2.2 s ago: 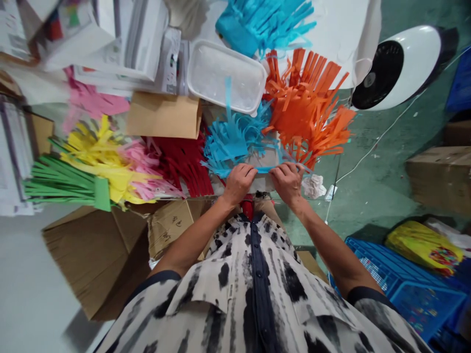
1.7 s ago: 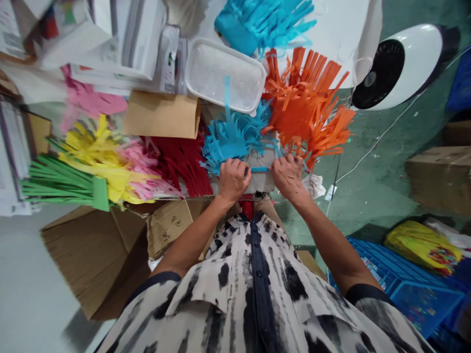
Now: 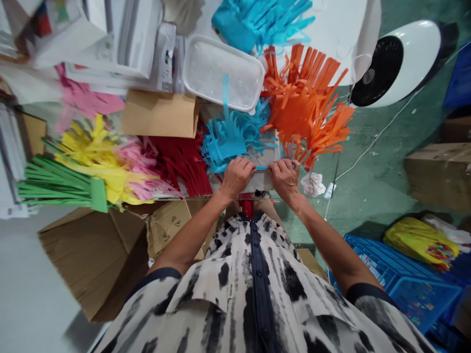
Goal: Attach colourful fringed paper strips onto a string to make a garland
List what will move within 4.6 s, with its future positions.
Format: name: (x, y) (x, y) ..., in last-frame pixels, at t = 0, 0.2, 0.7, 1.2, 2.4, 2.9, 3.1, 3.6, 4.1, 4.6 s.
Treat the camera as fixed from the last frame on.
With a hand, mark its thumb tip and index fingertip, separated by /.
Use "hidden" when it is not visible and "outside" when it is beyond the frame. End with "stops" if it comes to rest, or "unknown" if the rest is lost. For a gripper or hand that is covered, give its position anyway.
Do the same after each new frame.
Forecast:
blue fringed paper tassel: (261, 169) (260, 168) (260, 167) (257, 165) (251, 172) (242, 175) (244, 176) (243, 168) (243, 159) (264, 136)
left hand: (257, 171)/(254, 170) (254, 168)/(250, 168) (251, 169)/(255, 168) (251, 169)/(252, 170) (235, 181)/(249, 173) (230, 189)/(250, 180) (232, 188)/(250, 180) unknown
right hand: (271, 168)/(269, 170) (269, 167)/(270, 168) (270, 168)/(265, 167) (263, 169)/(259, 170) (259, 171)/(257, 175) (248, 172)/(251, 178) (247, 172)/(253, 176) (245, 166)/(253, 173) (251, 148)/(252, 156) (282, 142)/(261, 141)

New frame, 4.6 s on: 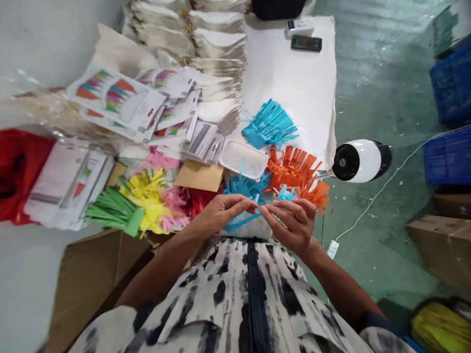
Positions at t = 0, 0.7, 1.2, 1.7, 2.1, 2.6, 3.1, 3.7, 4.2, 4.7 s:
blue fringed paper tassel: (259, 211) (248, 242) (245, 236) (229, 222) (243, 217) (228, 211) (212, 205) (207, 209) (229, 228) (225, 239)
left hand: (251, 202)/(255, 210) (250, 259)/(246, 259) (252, 251)/(247, 244) (214, 204)/(217, 200) (248, 214)/(245, 212) (234, 208)/(235, 211) (217, 200)/(219, 207) (220, 199)/(216, 200) (236, 226)/(233, 220) (233, 240)/(232, 237)
right hand: (269, 213)/(257, 214) (256, 242)/(248, 243) (249, 234)/(248, 236) (244, 236)/(240, 230) (255, 218)/(253, 207) (234, 198)/(237, 204) (235, 163)/(234, 163) (231, 164)/(235, 168) (239, 222)/(233, 220) (233, 239)/(229, 237)

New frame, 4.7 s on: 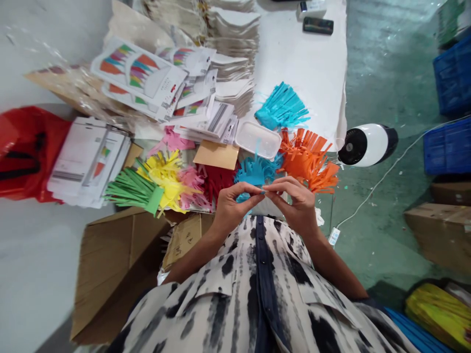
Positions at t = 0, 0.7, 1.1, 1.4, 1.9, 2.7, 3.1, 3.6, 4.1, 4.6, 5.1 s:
blue fringed paper tassel: (258, 196) (260, 200) (266, 201) (264, 206) (288, 212) (320, 172) stops
left hand: (266, 196)/(263, 195) (272, 204)/(268, 182) (278, 206)/(269, 206) (282, 213)/(277, 206) (294, 216)/(289, 225) (251, 189)/(254, 182) (251, 185)/(252, 186) (243, 182)/(242, 180) (244, 183)/(244, 185) (249, 182)/(247, 177) (250, 181)/(245, 181)
right hand: (267, 193)/(264, 191) (271, 197)/(270, 198) (274, 203)/(272, 198) (282, 203)/(280, 203) (302, 210)/(295, 206) (303, 196)/(299, 188) (263, 189)/(259, 185) (257, 185)/(255, 186) (259, 179)/(257, 180) (260, 173)/(259, 175) (263, 170)/(263, 172)

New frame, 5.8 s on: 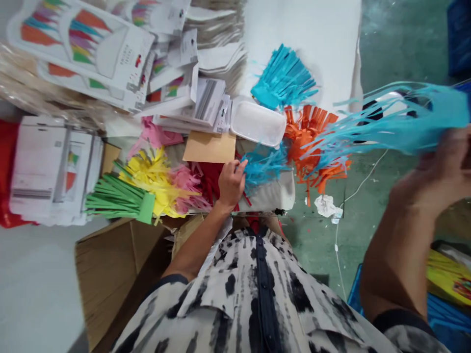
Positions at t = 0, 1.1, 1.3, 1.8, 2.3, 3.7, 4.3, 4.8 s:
blue fringed paper sheet: (408, 123) (322, 221) (323, 228) (324, 182) (293, 194) (285, 194) stops
left hand: (243, 173)/(246, 163) (297, 225)/(298, 222) (289, 241)/(295, 245) (269, 171)/(282, 159) (275, 215)/(289, 205) (273, 194)/(268, 194) (273, 192)/(271, 186) (273, 211)/(283, 200)
right hand: (438, 129)/(448, 133) (302, 216)/(302, 218) (311, 219)/(315, 219) (342, 200)/(338, 198) (294, 207)/(288, 205) (286, 195)/(288, 202) stops

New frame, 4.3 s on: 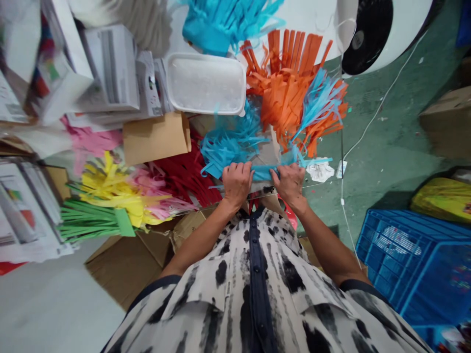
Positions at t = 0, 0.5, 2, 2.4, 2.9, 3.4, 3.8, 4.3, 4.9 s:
left hand: (254, 171)/(251, 165) (259, 192)/(267, 177) (264, 181)/(266, 171) (260, 184)/(263, 178) (253, 175)/(248, 179) (253, 173)/(249, 174) (254, 183)/(262, 180) (258, 185)/(261, 183) (260, 178)/(261, 178)
right hand: (271, 170)/(275, 176) (272, 168)/(275, 174) (274, 177)/(269, 173) (276, 179)/(271, 179) (274, 173)/(277, 176) (274, 170)/(277, 169) (273, 184)/(262, 176) (279, 182)/(272, 176) (270, 176)/(265, 173)

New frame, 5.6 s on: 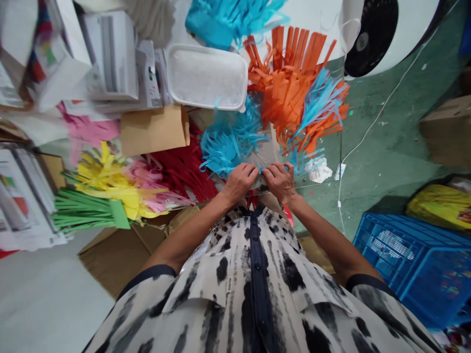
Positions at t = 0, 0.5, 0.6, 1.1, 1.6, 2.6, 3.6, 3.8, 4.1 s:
left hand: (257, 175)/(258, 172) (254, 172)/(249, 171) (253, 171)/(249, 171) (253, 170)/(249, 170) (251, 169)/(246, 168) (259, 172)/(261, 168) (253, 167)/(248, 166) (255, 167)/(256, 167) (251, 172)/(258, 168)
right hand: (265, 174)/(260, 172) (271, 169)/(273, 170) (271, 169)/(273, 170) (274, 168)/(272, 168) (275, 180)/(267, 169) (270, 170)/(266, 170) (270, 165)/(272, 165) (268, 168)/(265, 169) (273, 177)/(264, 170)

